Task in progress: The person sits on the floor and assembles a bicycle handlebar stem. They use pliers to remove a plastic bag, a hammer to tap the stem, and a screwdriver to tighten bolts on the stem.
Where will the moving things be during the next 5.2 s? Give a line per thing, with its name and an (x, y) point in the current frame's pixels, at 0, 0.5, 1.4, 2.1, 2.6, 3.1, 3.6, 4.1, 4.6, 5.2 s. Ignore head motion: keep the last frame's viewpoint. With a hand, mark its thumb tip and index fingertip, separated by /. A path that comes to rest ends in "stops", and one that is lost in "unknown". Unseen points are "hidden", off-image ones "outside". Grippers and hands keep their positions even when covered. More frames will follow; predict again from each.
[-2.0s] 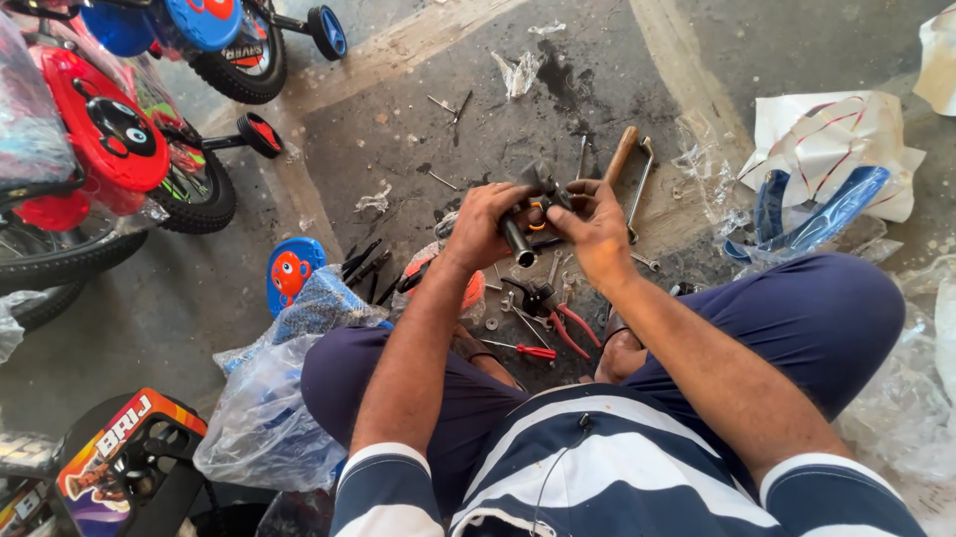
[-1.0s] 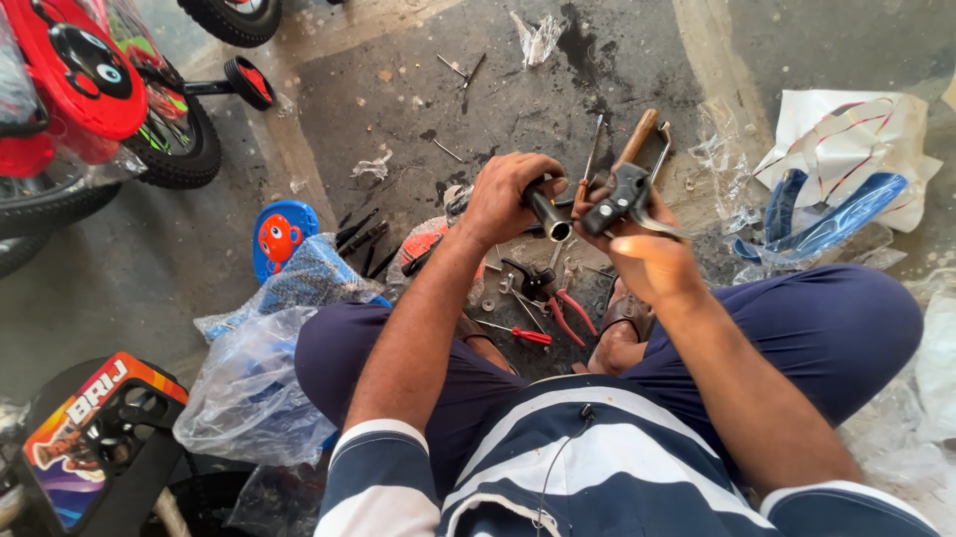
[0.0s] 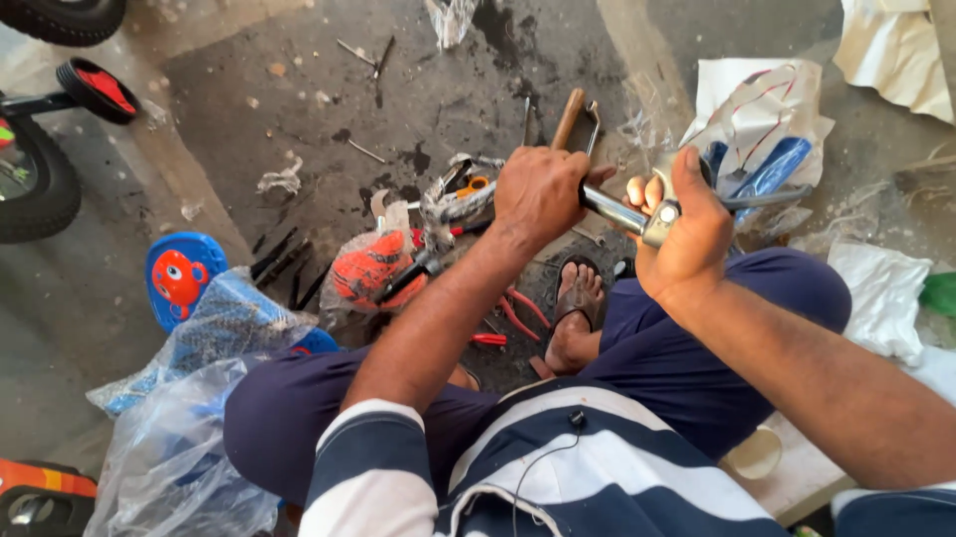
black handlebar partly wrapped in plastic: (478, 209) (468, 214) (469, 210) (454, 153) (376, 161) (334, 256) (354, 248) stops
black brake lever: (680, 206) (656, 205) (676, 192) (622, 96) (330, 121) (416, 150) (522, 170) (550, 194) (536, 206) (530, 214)
red-handled pliers: (518, 309) (518, 309) (518, 309) (518, 309) (512, 304) (520, 288) (753, 412) (955, 536) (862, 503) (673, 394)
left hand: (612, 168)/(571, 184) (588, 175)/(562, 181) (601, 176)/(562, 191) (559, 125)/(560, 95) (444, 97)/(433, 114) (459, 215)/(430, 220) (500, 242)/(490, 220) (496, 250)/(478, 240) (497, 265)/(485, 248) (495, 267)/(486, 251)
right hand: (695, 148)/(667, 181) (617, 198)/(621, 194) (647, 173)/(634, 197) (615, 143)/(613, 104) (499, 282)/(504, 276) (508, 271)/(511, 273) (750, 378)/(701, 328) (773, 404)/(710, 380) (696, 390)/(662, 365) (665, 373)/(622, 346)

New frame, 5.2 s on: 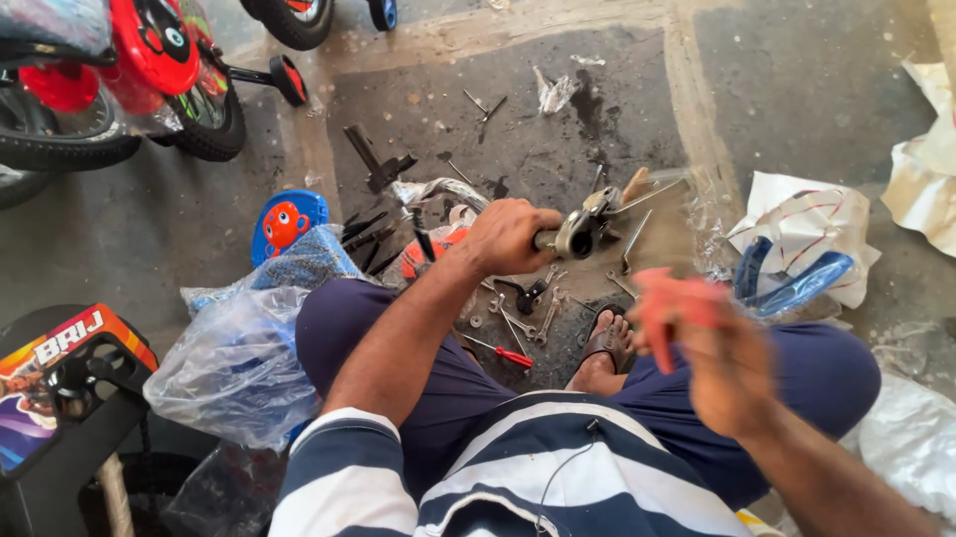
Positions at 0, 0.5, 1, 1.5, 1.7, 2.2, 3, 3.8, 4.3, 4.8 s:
black handlebar partly wrapped in plastic: (460, 206) (463, 204) (470, 208) (465, 205) (474, 207) (476, 213) (511, 259) (522, 238) (495, 195) (494, 197)
black brake lever: (595, 216) (592, 215) (593, 214) (592, 233) (594, 223) (582, 235) (553, 158) (535, 119) (602, 187) (596, 201)
red-handled pliers: (675, 291) (844, 342) (706, 322) (628, 276) (825, 318) (616, 284) (633, 265) (620, 263) (874, 333) (636, 266)
left hand: (556, 253)/(552, 238) (560, 255)/(557, 236) (561, 256)/(566, 236) (559, 256)/(569, 243) (554, 262)/(564, 242) (564, 267)/(574, 246) (584, 221)/(567, 237) (576, 197)/(548, 209) (563, 231)/(557, 216) (561, 236)/(558, 225)
right hand: (677, 331)/(646, 310) (781, 373)/(729, 331) (677, 346)/(652, 304) (661, 309)/(638, 291) (723, 329)/(694, 315) (649, 313)/(629, 290) (593, 304)/(610, 276) (590, 294)/(591, 279) (831, 338)/(749, 295) (705, 283)/(654, 268)

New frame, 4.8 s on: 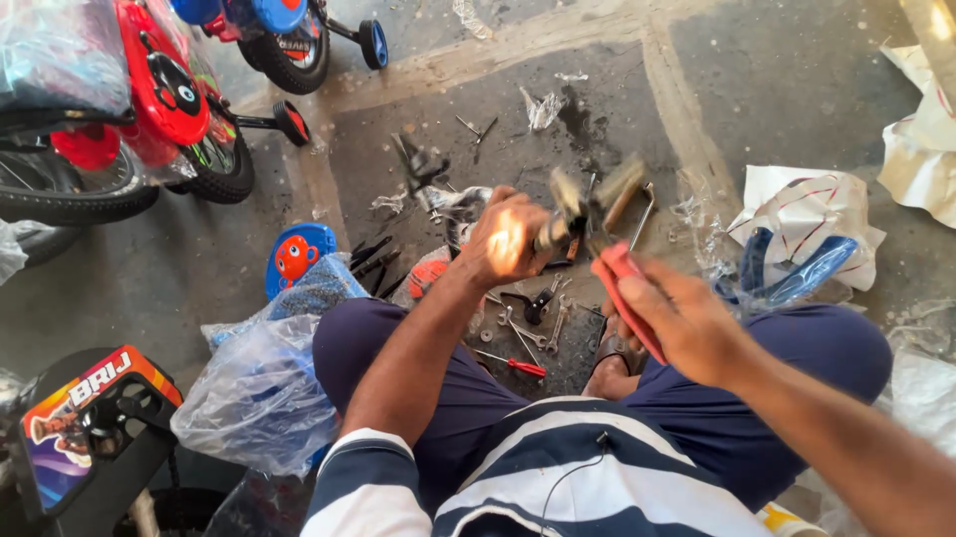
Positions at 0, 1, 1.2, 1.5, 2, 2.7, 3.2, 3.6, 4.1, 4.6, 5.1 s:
black handlebar partly wrapped in plastic: (481, 213) (472, 223) (471, 219) (473, 217) (478, 223) (514, 271) (524, 270) (543, 254) (559, 231) (574, 232) (549, 173)
black brake lever: (580, 209) (575, 216) (571, 219) (571, 213) (564, 217) (507, 172) (499, 161) (502, 148) (535, 125) (522, 127) (451, 172)
red-handled pliers: (615, 268) (695, 218) (600, 276) (741, 209) (597, 279) (631, 250) (584, 332) (592, 320) stops
left hand: (549, 245)/(545, 235) (548, 249)/(548, 244) (547, 246)/(545, 241) (549, 250)/(551, 245) (564, 251)/(551, 244) (546, 210)/(518, 206) (537, 198)/(521, 204) (526, 164)/(507, 164) (532, 141)/(542, 137) (555, 183)/(532, 159) (610, 254)/(614, 245)
right hand: (680, 279)/(635, 269) (719, 246)/(666, 241) (646, 260)/(610, 274) (680, 260)/(637, 251) (621, 262)/(593, 267) (630, 267)/(631, 254) (566, 295)/(576, 291) (541, 310)/(542, 295) (574, 299)/(570, 268) (582, 284)/(585, 260) (613, 265)/(630, 211)

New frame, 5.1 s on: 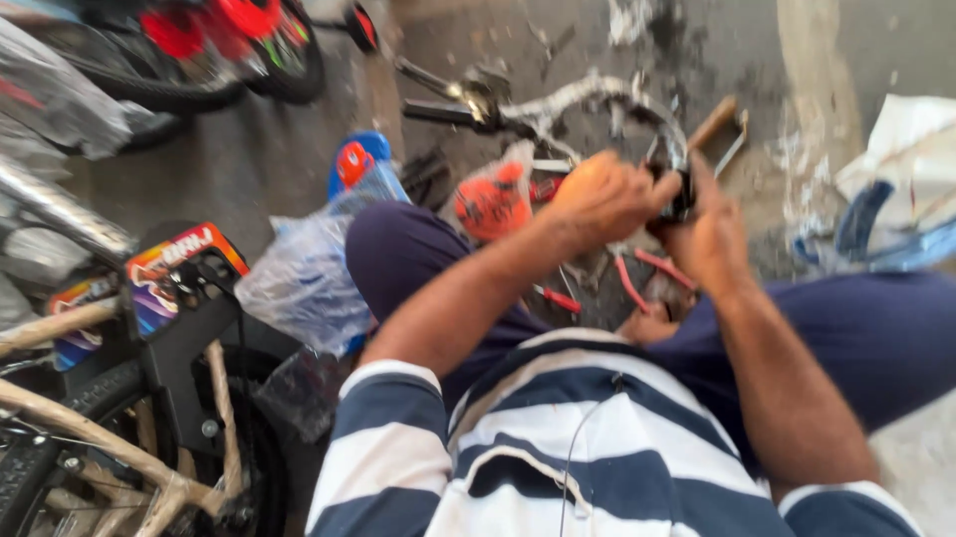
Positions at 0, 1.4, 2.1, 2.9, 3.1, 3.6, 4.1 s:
black handlebar partly wrapped in plastic: (590, 101) (504, 124) (500, 124) (524, 184) (510, 185) (509, 156) (535, 163)
black brake lever: (481, 92) (399, 158) (403, 162) (449, 207) (460, 218) (488, 245) (526, 255)
black brake lever: hidden (571, 265) (632, 204) (595, 119) (579, 127) (525, 62) (544, 65)
left hand: (647, 202)/(653, 192) (572, 105)/(553, 99) (567, 105)/(540, 109) (589, 158)/(588, 137) (572, 135)/(585, 125) (551, 97)/(546, 105) (559, 101)/(558, 89)
right hand: (647, 214)/(678, 154) (581, 256)/(570, 242) (622, 233)/(625, 209) (593, 165)/(612, 138) (573, 157)/(585, 117) (546, 281)/(542, 271) (556, 301)/(553, 295)

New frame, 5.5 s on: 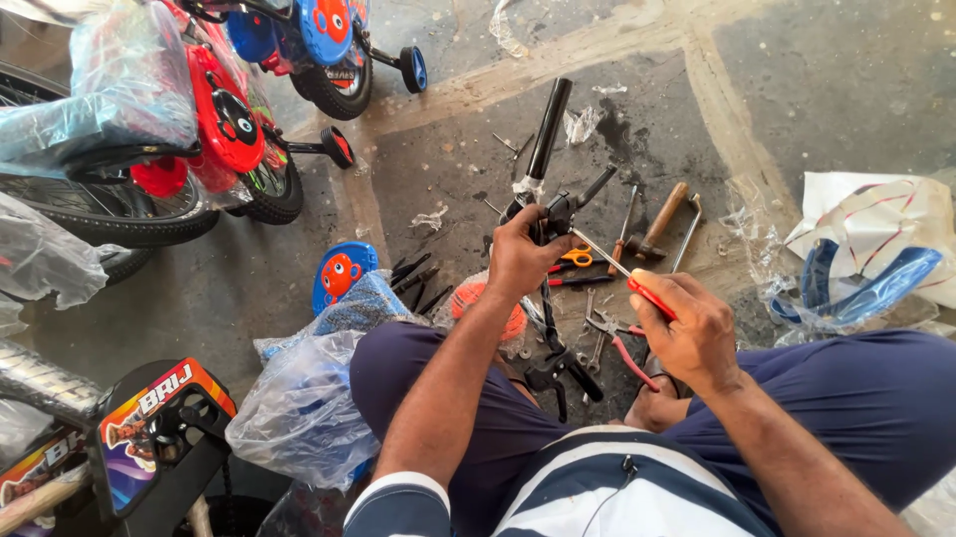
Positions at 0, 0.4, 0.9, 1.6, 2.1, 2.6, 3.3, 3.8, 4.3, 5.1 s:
black handlebar partly wrapped in plastic: (538, 276) (541, 276) (540, 277) (603, 267) (601, 217) (538, 359) (548, 362) (533, 392) (521, 399) (518, 390)
black brake lever: (548, 376) (549, 376) (549, 376) (571, 375) hidden hidden hidden (425, 427) (410, 416) (403, 417)
black brake lever: (560, 213) (561, 213) (561, 213) (658, 238) (950, 254) (787, 310) (762, 330) (751, 371) (769, 404) (745, 380)
small red-handled screwdriver: (627, 277) (629, 276) (624, 285) (592, 292) stops
left hand: (578, 238)/(558, 226) (576, 241)/(560, 226) (575, 240)/(556, 223) (656, 270)/(660, 226) (644, 262)/(633, 237) (599, 402)/(591, 388) (663, 375)/(651, 350) (694, 433)/(654, 391) (686, 439)/(663, 386) (683, 443)/(634, 408)
right hand: (635, 294)/(638, 272) (637, 293)/(637, 273) (636, 308)/(640, 284) (661, 255)/(662, 212) (876, 234)/(876, 232) (785, 285)/(759, 307) (791, 312)/(712, 331) (787, 337)/(742, 397) (797, 396)/(742, 423) (785, 354)/(737, 419)

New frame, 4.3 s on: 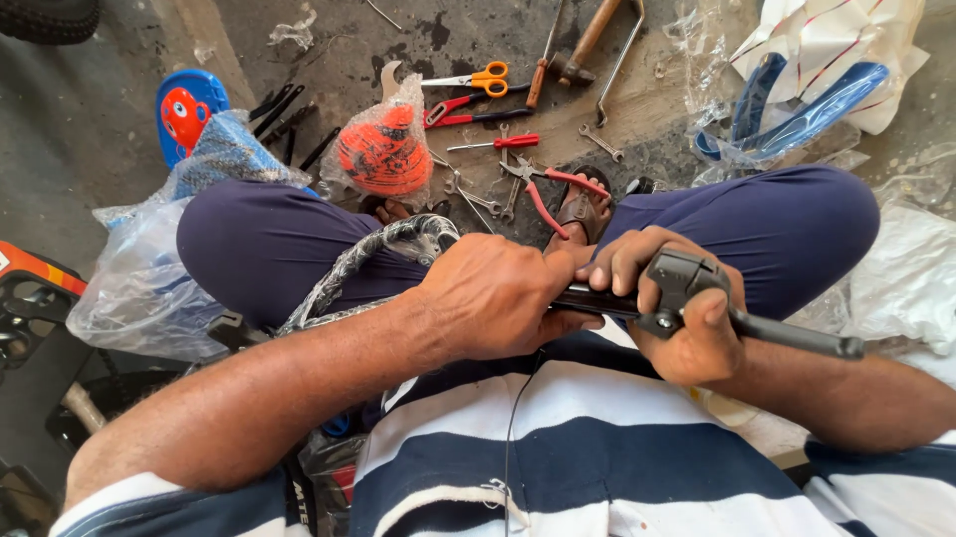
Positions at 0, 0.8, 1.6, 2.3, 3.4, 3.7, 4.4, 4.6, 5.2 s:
black handlebar partly wrapped in plastic: (396, 291) (393, 280) (388, 289) (389, 265) (397, 260) (395, 256) (413, 243) (426, 243) (464, 220)
black brake lever: (235, 331) (227, 331) (228, 316) (236, 359) (252, 348) (250, 350) (267, 357) (271, 360) hidden
black brake lever: (687, 291) (664, 259) (646, 310) (669, 250) (545, 229) (552, 217) (551, 195) (561, 187) (561, 173)
left hand: (589, 326)/(570, 264) (585, 331)/(534, 292) (592, 348)/(545, 303) (552, 292)/(542, 255) (525, 277)/(530, 264) (523, 270)/(536, 253) (536, 262)/(541, 239) (545, 259)/(537, 231) (582, 227)/(566, 194)
right hand: (724, 285)/(653, 309) (719, 226)/(649, 302) (685, 308)/(624, 328) (619, 271)/(670, 182) (551, 263)/(526, 170) (557, 235)/(527, 158) (548, 262)/(513, 149) (627, 224)/(654, 158) (669, 210)/(669, 163)

